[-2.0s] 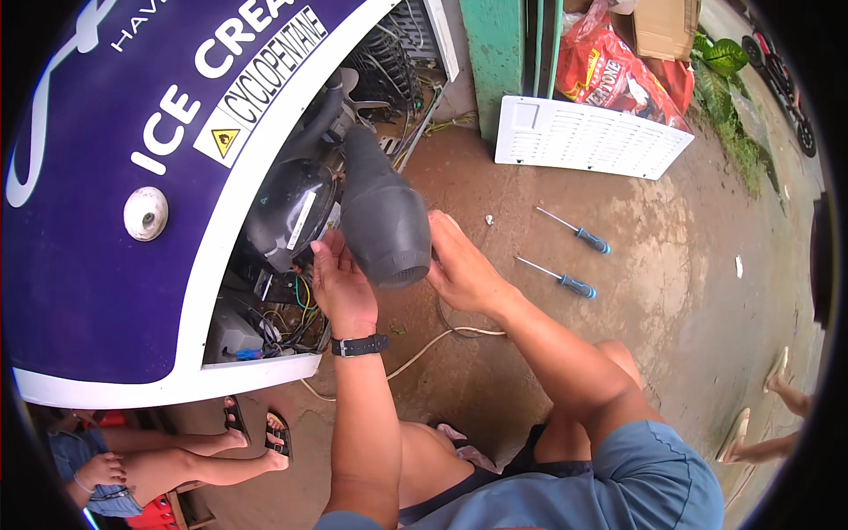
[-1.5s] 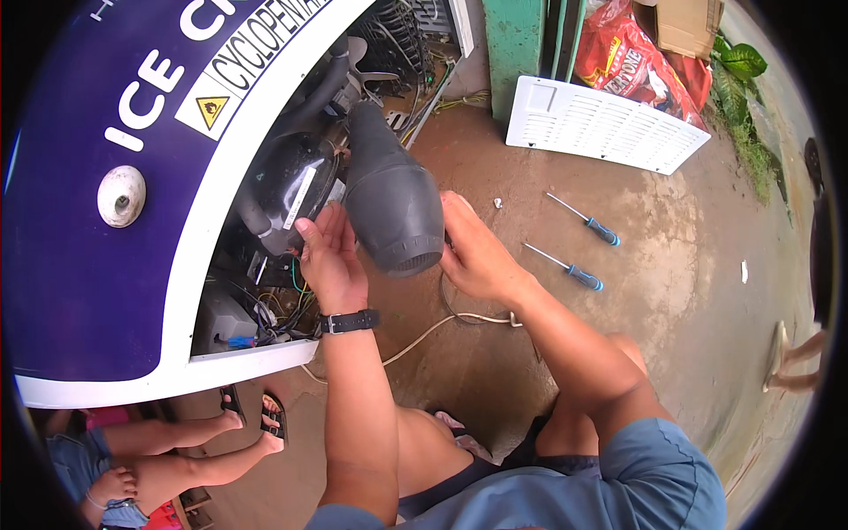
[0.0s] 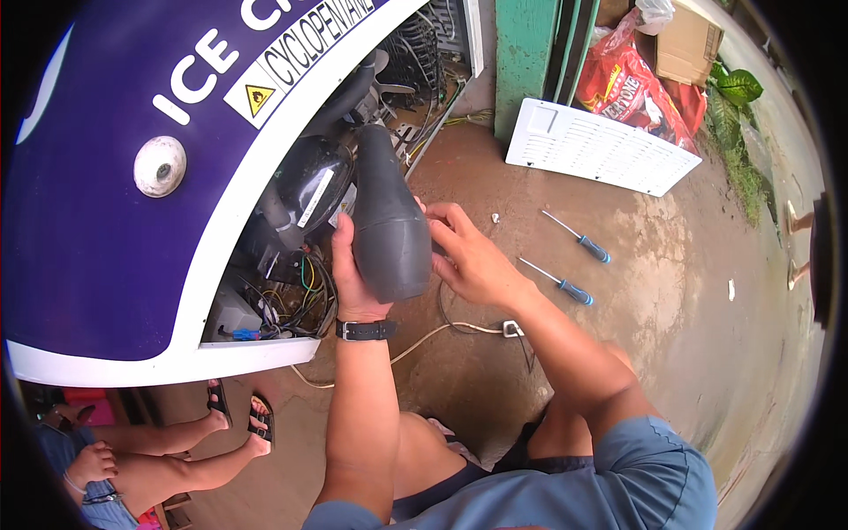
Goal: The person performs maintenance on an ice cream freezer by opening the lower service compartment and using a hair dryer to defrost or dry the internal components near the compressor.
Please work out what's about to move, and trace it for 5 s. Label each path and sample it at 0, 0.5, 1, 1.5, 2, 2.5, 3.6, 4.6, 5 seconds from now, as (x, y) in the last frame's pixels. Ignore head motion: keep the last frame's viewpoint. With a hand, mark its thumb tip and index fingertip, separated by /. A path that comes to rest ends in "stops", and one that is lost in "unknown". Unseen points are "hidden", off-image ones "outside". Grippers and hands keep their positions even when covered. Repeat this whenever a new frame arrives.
left hand: (328, 216)/(396, 190) (349, 219)/(404, 201) stops
right hand: (432, 252)/(422, 215) (431, 45)/(444, 47) (439, 42)/(438, 45) (440, 45)/(441, 47) (426, 95)/(426, 91) (467, 145)/(452, 158) (419, 71)/(409, 87) (451, 114)/(435, 111) (442, 281)/(438, 222)

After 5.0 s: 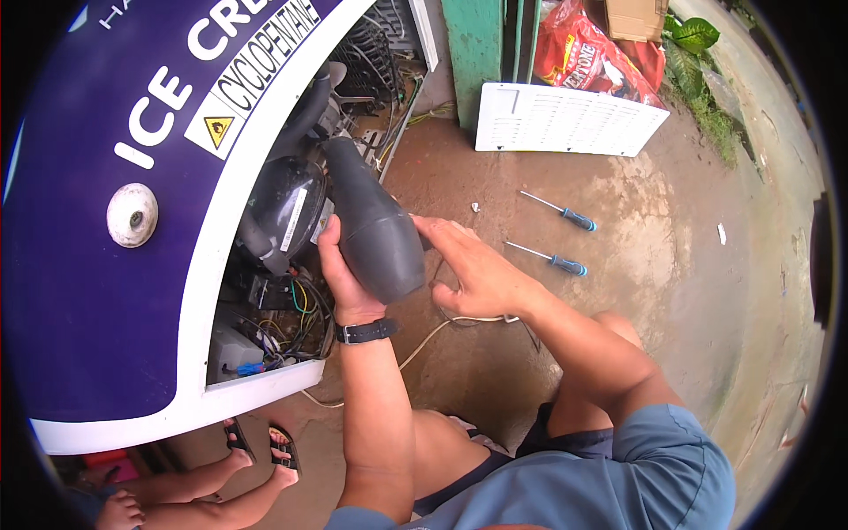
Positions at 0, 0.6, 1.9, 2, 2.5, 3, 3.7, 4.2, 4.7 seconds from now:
black hair dryer: (376, 229) (392, 221) (360, 213) (361, 216) (370, 211) (370, 207) (372, 207) stops
left hand: (328, 218)/(377, 195) (331, 213)/(383, 187) (399, 230)/(376, 211) (396, 235)/(371, 217) (404, 236)/(377, 217) (407, 231)/(385, 209) stops
right hand: (432, 279)/(417, 221) (431, 246)/(422, 194) (437, 201)/(439, 171) (412, 140)/(408, 128) (434, 96)/(417, 119) (460, 220)/(459, 240) (386, 101)/(379, 113) (452, 119)/(441, 136) (449, 240)/(446, 250)

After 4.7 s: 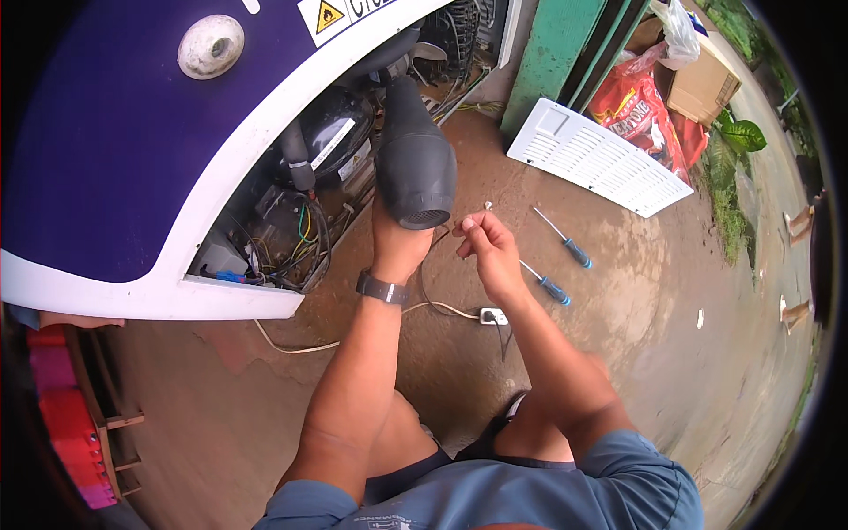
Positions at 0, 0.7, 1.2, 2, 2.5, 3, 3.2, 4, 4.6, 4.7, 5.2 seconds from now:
black hair dryer: (415, 159) (418, 161) (413, 162) (425, 162) (435, 165) (410, 163) (407, 165) (421, 160) (419, 160) stops
left hand: (438, 198)/(424, 170) (445, 200)/(422, 169) (444, 196)/(422, 165) (448, 196)/(430, 165) (460, 205)/(427, 163) (432, 200)/(419, 172) (428, 200)/(415, 174) (450, 196)/(427, 166) (443, 197)/(421, 168) (442, 198)/(419, 168) (436, 194)/(420, 169)
right hand: (467, 221)/(461, 230) (481, 216)/(471, 222) (492, 161)/(479, 157) (497, 202)/(485, 195) (486, 213)/(474, 209) (487, 209)/(476, 208) (487, 205)/(475, 204) (502, 204)/(488, 205) (501, 204)/(487, 204) (500, 203)/(486, 202) (448, 62)/(436, 51)

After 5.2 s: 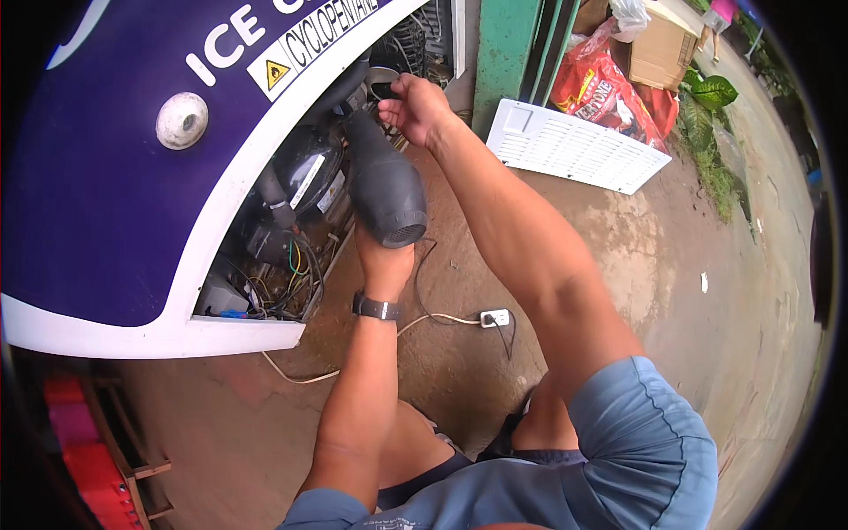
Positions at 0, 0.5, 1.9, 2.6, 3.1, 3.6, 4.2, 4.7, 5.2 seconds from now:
metal condenser fan blade: (376, 82) (373, 72) (373, 72) (377, 76) (390, 71) (371, 77) (371, 77) (378, 83) (371, 76)
right hand: (401, 84)/(390, 75) (483, 214)/(475, 207) (426, 98)/(406, 81) (413, 87)/(399, 89) (399, 81)/(388, 93) (457, 165)/(447, 180) (468, 209)/(455, 216) (414, 79)/(398, 84) (482, 178)/(469, 180)

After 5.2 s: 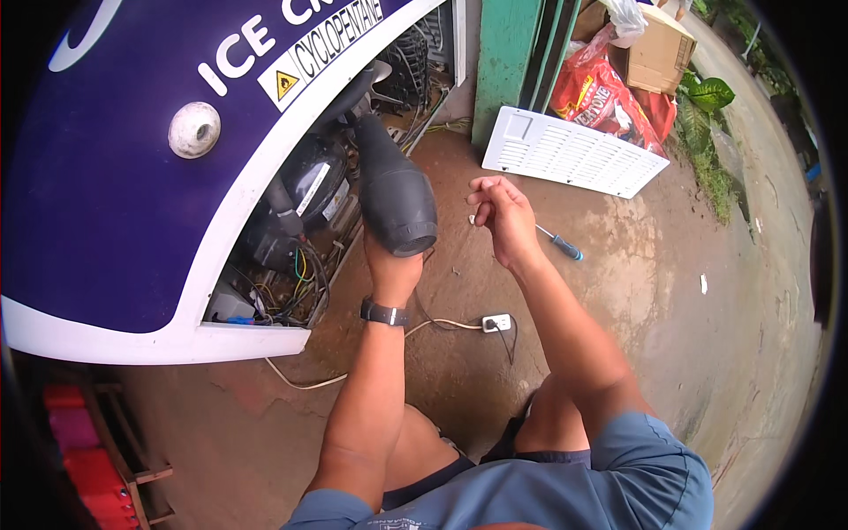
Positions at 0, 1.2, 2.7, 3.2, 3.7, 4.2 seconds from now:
right hand: (486, 184)/(473, 186) (419, 90)/(401, 103) (456, 173)/(444, 168) (455, 87)/(431, 98) (486, 208)/(479, 222) (476, 194)/(457, 200)

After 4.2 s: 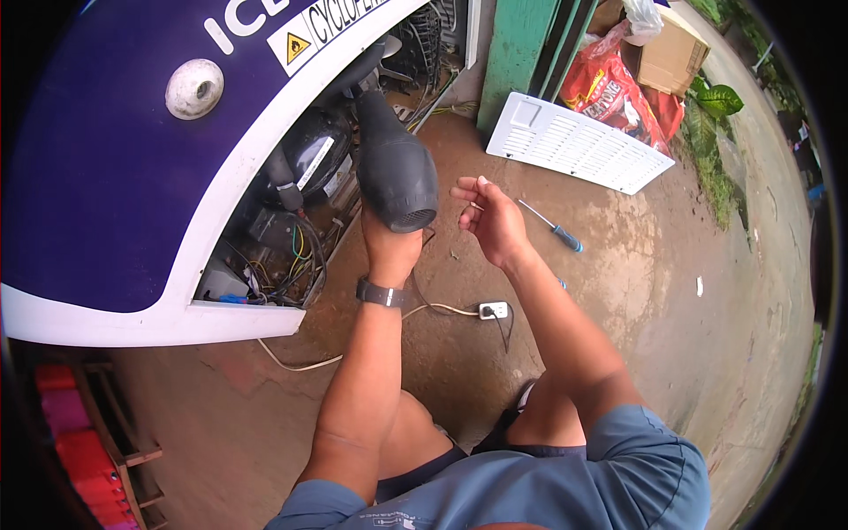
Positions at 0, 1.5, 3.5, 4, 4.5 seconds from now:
black hair dryer: (395, 167) (399, 166) (384, 177) (421, 181) (438, 168)
left hand: (416, 195)/(405, 177) (418, 194)/(409, 174) (418, 201)/(398, 175) (446, 214)/(412, 183) (470, 199)/(431, 169)
right hand: (482, 177)/(462, 182) (439, 58)/(416, 71) (478, 190)/(467, 212) (451, 237)/(447, 206) (446, 224)/(438, 204)

